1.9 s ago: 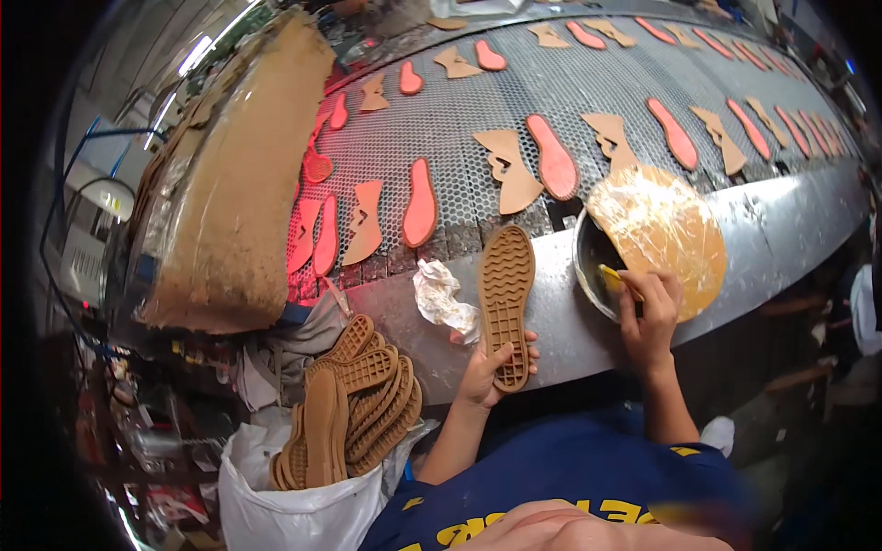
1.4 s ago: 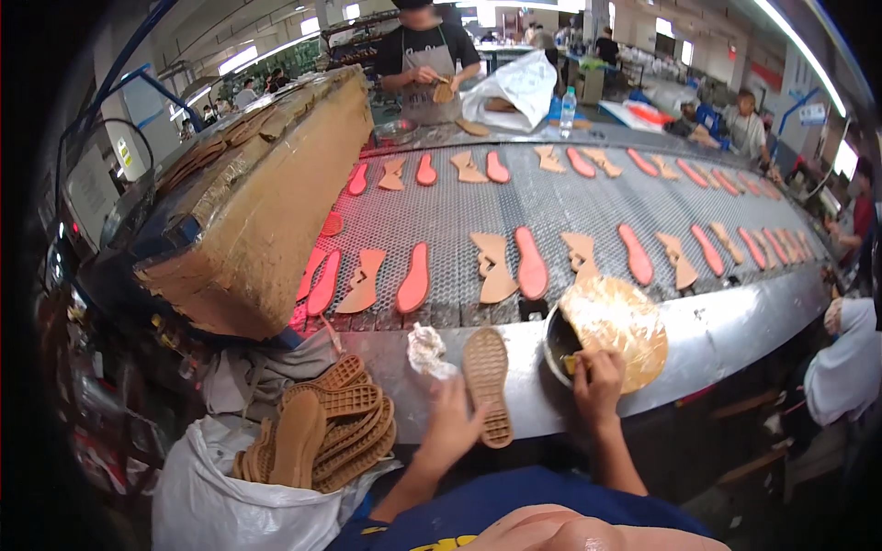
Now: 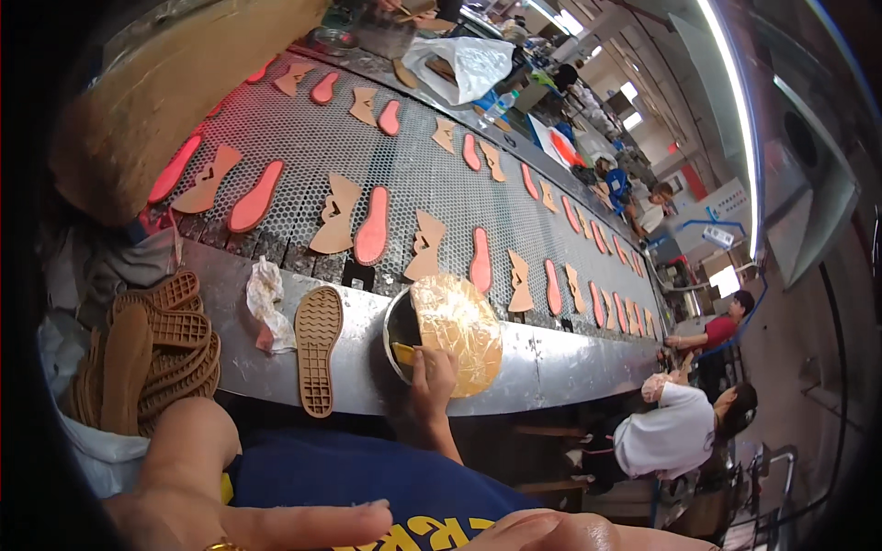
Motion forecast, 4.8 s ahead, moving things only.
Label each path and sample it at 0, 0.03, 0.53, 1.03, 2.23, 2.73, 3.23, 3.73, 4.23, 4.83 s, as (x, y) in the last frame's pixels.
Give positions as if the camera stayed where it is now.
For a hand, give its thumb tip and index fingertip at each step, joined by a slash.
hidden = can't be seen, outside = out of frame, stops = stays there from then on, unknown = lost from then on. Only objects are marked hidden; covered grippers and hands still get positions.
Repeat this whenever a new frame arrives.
tan rubber shoe sole: (317, 350) (317, 350) (317, 350) (317, 350) (340, 353) (315, 322) (316, 317) (330, 326) (322, 323) (322, 322)
yellow glue brush: (405, 354) (407, 358) (412, 361) (419, 360) (438, 360) stops
right hand: (422, 357)/(422, 354) (423, 358)/(423, 355) (426, 358)/(425, 355) (433, 358)/(431, 356) (442, 364)/(443, 357) (442, 362)/(444, 359) (444, 359)/(444, 355) stops

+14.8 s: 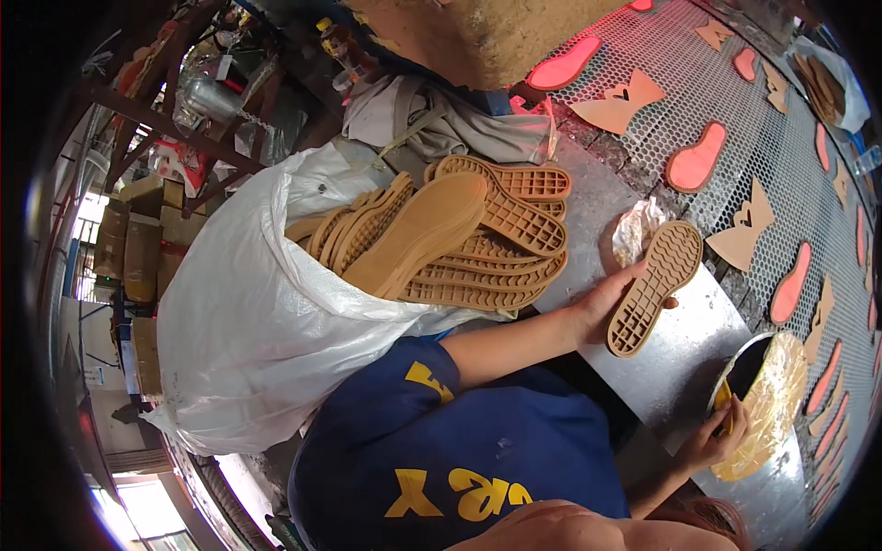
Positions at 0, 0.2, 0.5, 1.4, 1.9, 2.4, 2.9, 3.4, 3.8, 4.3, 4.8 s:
tan rubber shoe sole: (656, 288) (654, 287) (654, 282) (663, 318) (671, 343) (668, 341) (670, 334) (615, 333) (686, 370) stops
yellow glue brush: (724, 399) (723, 398) (724, 398) (728, 402) (727, 412) (727, 418) (727, 424) (728, 427) (730, 433) stops
crumpled white rag: (637, 230) (637, 230) (637, 230) (643, 251) (653, 262) (649, 261) (651, 262) (621, 254) (613, 274) stops
left hand: (643, 258)/(673, 273) (644, 256)/(673, 272) (636, 252)/(672, 270) (637, 307)/(685, 321) (662, 315)/(690, 341) (658, 310)/(690, 329) (650, 318)/(690, 324) (609, 325)/(635, 317) (677, 401)/(700, 356) (670, 347)/(699, 367) (675, 352)/(701, 369)
right hand: (729, 407)/(737, 398) (728, 406)/(735, 396) (729, 406)/(737, 396) (734, 410)/(740, 401) (732, 419)/(739, 409) (732, 424)/(739, 416) (732, 430)/(739, 421) (733, 434)/(741, 426) stops

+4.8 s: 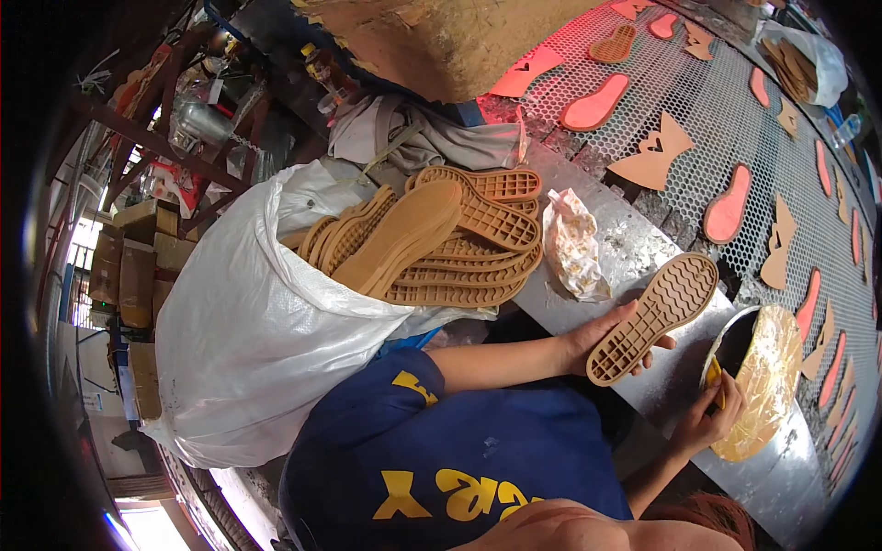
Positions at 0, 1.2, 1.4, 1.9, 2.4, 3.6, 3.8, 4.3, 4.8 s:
tan rubber shoe sole: (653, 318) (643, 309) (643, 310) (648, 312) (640, 309) (643, 303) (643, 305) (648, 302) (637, 301)
yellow glue brush: (714, 377) (710, 371) (710, 376) (716, 374) (706, 370) hidden hidden hidden (694, 363)
left hand: (633, 296)/(668, 315) (621, 289)/(652, 327) (619, 288)/(648, 323) (619, 302)/(648, 326) (614, 291)/(646, 325) (626, 289)/(656, 312) (628, 289)/(659, 303) (632, 290)/(661, 302) (620, 284)/(652, 301)
right hand: (721, 381)/(726, 373) (710, 374)/(718, 370) (703, 380)/(713, 375) (709, 380)/(718, 377) (704, 373)/(713, 368) (705, 351)/(716, 339) (704, 354)/(713, 342) (704, 355)/(711, 343) (698, 364)/(707, 344)

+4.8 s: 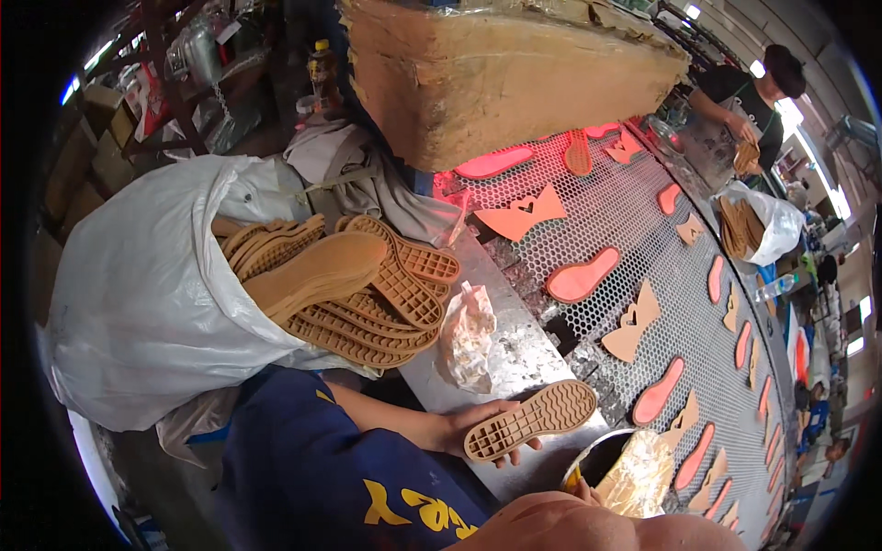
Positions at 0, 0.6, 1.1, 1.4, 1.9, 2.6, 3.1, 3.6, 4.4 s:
yellow glue brush: (573, 484) (577, 476) (581, 478) (600, 474) (583, 428) (549, 433) (514, 451) (513, 444) (521, 447)
left hand: (519, 402)/(544, 423) (513, 409)/(538, 427) (504, 398)/(529, 424) (501, 402)/(524, 432) (503, 408)/(525, 434) (502, 404)/(517, 433) (502, 392)/(525, 425) (501, 386)/(524, 419) (504, 393)/(525, 420)
right hand: (576, 485)/(589, 470) (579, 485)/(586, 476) (589, 488)/(593, 484) (610, 491)/(611, 481) (565, 437)/(581, 439) (540, 446)/(552, 444) (500, 466)/(516, 465) (500, 458)/(516, 460) (512, 455)/(532, 460)

